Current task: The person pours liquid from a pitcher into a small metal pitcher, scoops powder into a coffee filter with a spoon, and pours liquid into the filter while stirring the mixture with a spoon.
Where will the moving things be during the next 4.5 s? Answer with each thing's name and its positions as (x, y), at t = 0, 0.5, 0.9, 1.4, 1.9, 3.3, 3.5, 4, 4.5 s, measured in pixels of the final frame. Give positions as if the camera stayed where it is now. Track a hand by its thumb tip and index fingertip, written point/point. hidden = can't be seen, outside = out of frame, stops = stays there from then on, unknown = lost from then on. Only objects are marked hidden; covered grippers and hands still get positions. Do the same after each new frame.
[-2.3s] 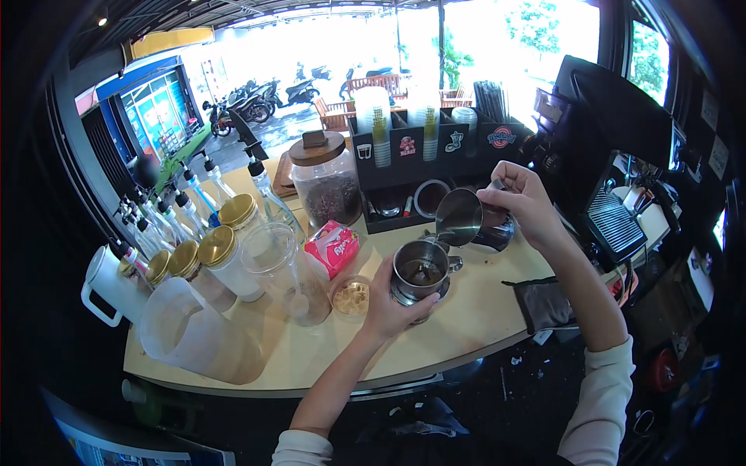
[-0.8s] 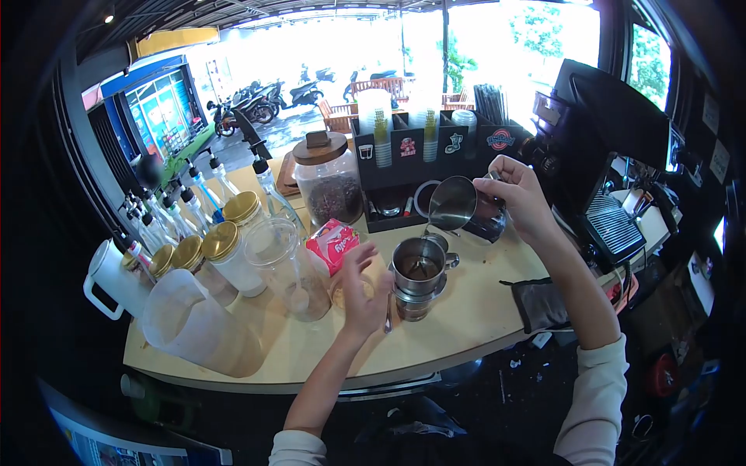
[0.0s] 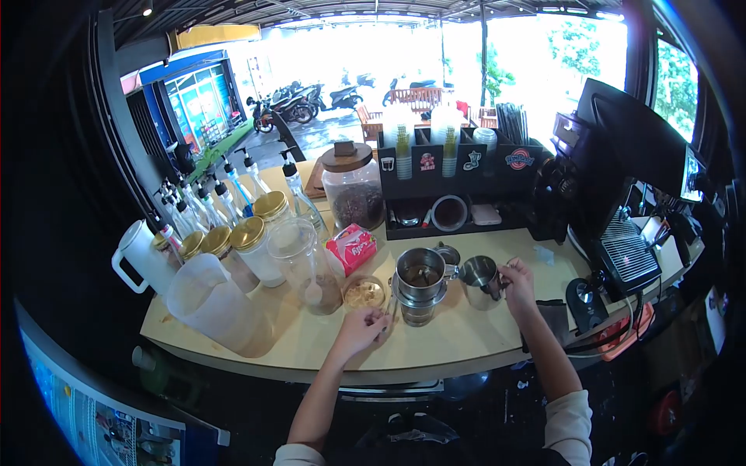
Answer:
small stainless steel pitcher: (479, 281) (465, 286) stops
metal drip coffee filter: (420, 276) (420, 276) (420, 276) (420, 276) (417, 272) (418, 271) (418, 270) (418, 271) (419, 261)
long metal spoon: (390, 310) (369, 283) (422, 270) (444, 245) (429, 269) (441, 259) stops
left hand: (389, 320)/(383, 325) (369, 300)/(371, 305) (426, 304)/(418, 310) (425, 293)/(391, 254) (434, 299)/(410, 262) (438, 294)/(404, 247) (427, 297)/(401, 244) (428, 298)/(411, 251) (423, 291)/(418, 234)
right hand: (499, 265)/(509, 268) (499, 267)/(503, 264) (431, 301)/(414, 278) (447, 242)/(447, 237) (435, 277)/(435, 267) (447, 272)/(439, 263) (448, 268)/(440, 259) (443, 267)/(437, 258) (449, 275)/(439, 261)

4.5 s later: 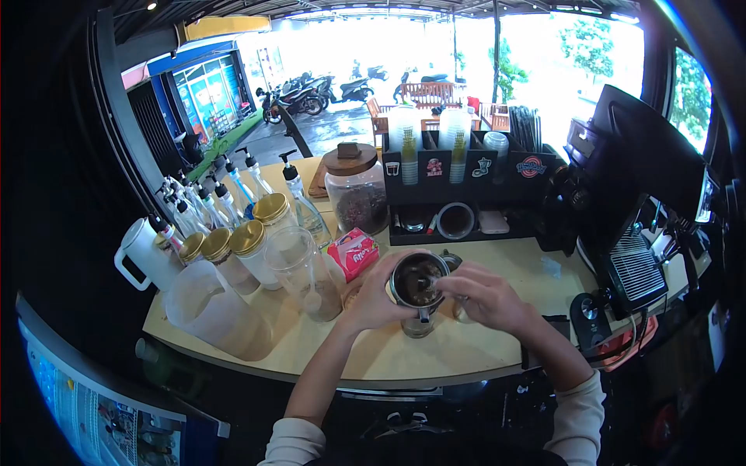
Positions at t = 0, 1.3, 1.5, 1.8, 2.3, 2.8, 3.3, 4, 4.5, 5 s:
long metal spoon: (438, 285) (446, 274) (449, 273) (447, 270) (443, 284) (437, 289) (437, 291) (443, 293) (444, 285) (439, 274)
right hand: (449, 298)/(439, 286) (452, 281)/(448, 273) (455, 274)/(450, 270) (455, 273)/(452, 271) (445, 298)/(441, 286) (440, 304)/(440, 290) (442, 303)/(438, 292) (451, 294)/(446, 288) (450, 288)/(442, 285) (444, 275)/(443, 276)

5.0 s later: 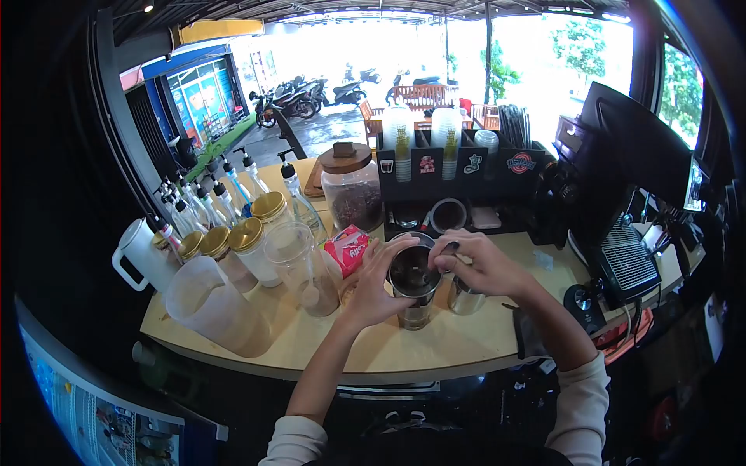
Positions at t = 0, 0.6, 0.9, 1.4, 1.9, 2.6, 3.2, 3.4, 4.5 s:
long metal spoon: (434, 261) (432, 258) (438, 249) (423, 262) (422, 255) (428, 253) (429, 244) (421, 257) (431, 263)
right hand: (438, 261)/(437, 262) (434, 258)/(431, 256) (437, 255)/(432, 255) (427, 264)/(426, 262) (423, 261)/(418, 258) (428, 254)/(426, 253) (425, 253)/(421, 251) (421, 261)/(420, 258) (433, 267)/(432, 265)

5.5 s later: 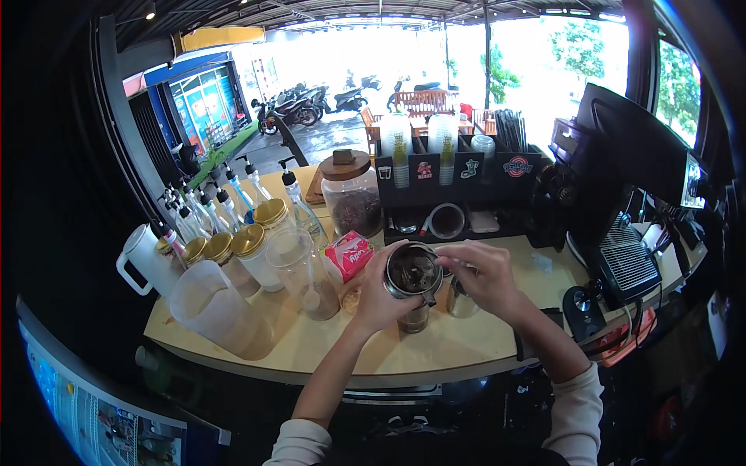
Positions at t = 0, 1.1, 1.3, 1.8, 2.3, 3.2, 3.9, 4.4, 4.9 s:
long metal spoon: (439, 260) (430, 278) (428, 274) (432, 270) (429, 278) (429, 290) (430, 276) (438, 267) (431, 253)
right hand: (442, 265)/(438, 247) (449, 290)/(430, 276) (447, 291)/(432, 276) (446, 281)/(438, 267) (437, 285)/(430, 279) (421, 295)/(420, 287) (435, 280)/(428, 276) (441, 269)/(436, 268) (432, 259)/(427, 257)

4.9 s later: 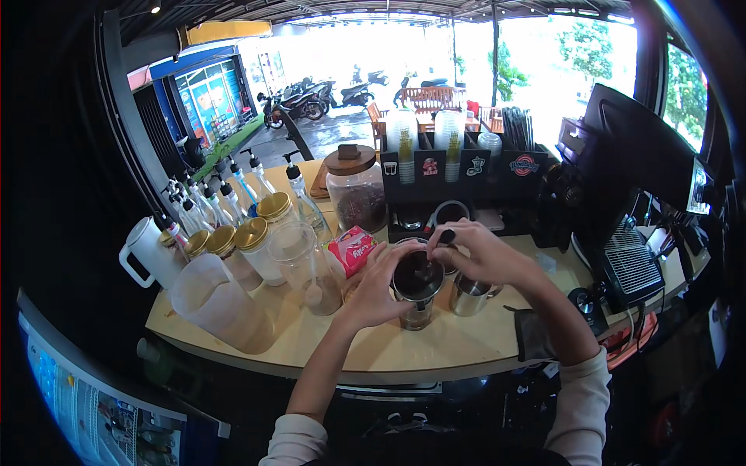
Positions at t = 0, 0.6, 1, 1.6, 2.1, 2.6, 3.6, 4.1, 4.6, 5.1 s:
small stainless steel pitcher: (470, 296) (470, 296) (470, 296) (470, 296) (470, 296) (477, 279) (416, 230) (421, 229) stops
long metal spoon: (435, 250) (434, 248) (439, 253) (424, 254) (399, 244) (377, 253) (378, 255) (377, 252) (370, 248) (365, 250)
left hand: (418, 301)/(418, 244) (417, 297)/(402, 240) (421, 299)/(408, 249) (420, 280)/(412, 253) (406, 253)/(400, 252) (370, 245)/(371, 246) (368, 245)/(368, 240) (367, 244)/(368, 238) (361, 241)/(362, 235) (357, 243)/(356, 237)
right hand: (436, 256)/(431, 254) (433, 248)/(430, 252) (441, 246)/(440, 247) (424, 259)/(426, 255) (496, 274)/(496, 274) (499, 270)/(496, 280) (453, 218)/(467, 220) (451, 219)/(466, 220) (452, 217)/(470, 218) (448, 212)/(465, 212)

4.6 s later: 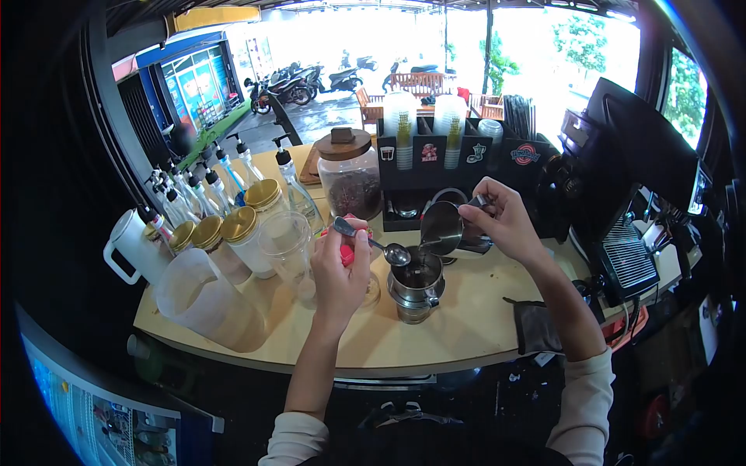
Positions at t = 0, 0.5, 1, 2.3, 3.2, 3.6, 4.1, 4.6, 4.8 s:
small stainless steel pitcher: (452, 228) (447, 222) (462, 226) (472, 286) (468, 294) (465, 300) stops
metal drip coffee filter: (416, 277) (416, 277) (416, 277) (416, 277) (415, 275) (415, 275) (416, 276) (413, 267) (413, 261)
long metal spoon: (372, 241) (366, 243) (369, 244) (390, 256) (432, 275) (426, 278) (435, 270) (445, 263) (443, 249)
left hand: (362, 233)/(362, 227) (357, 236)/(356, 229) (360, 236)/(360, 229) (391, 259)/(393, 251) (424, 300)/(400, 248) (430, 302)/(413, 255) (427, 305)/(410, 255) (421, 297)/(408, 241) (418, 291)/(409, 232)
right hand: (460, 208)/(478, 209) (455, 203)/(474, 203) (471, 203)/(491, 206) (493, 272)/(498, 279) (439, 282)/(437, 271) (434, 293)/(429, 277) (438, 272)/(435, 262) (447, 263)/(445, 260) (446, 265)/(444, 253)

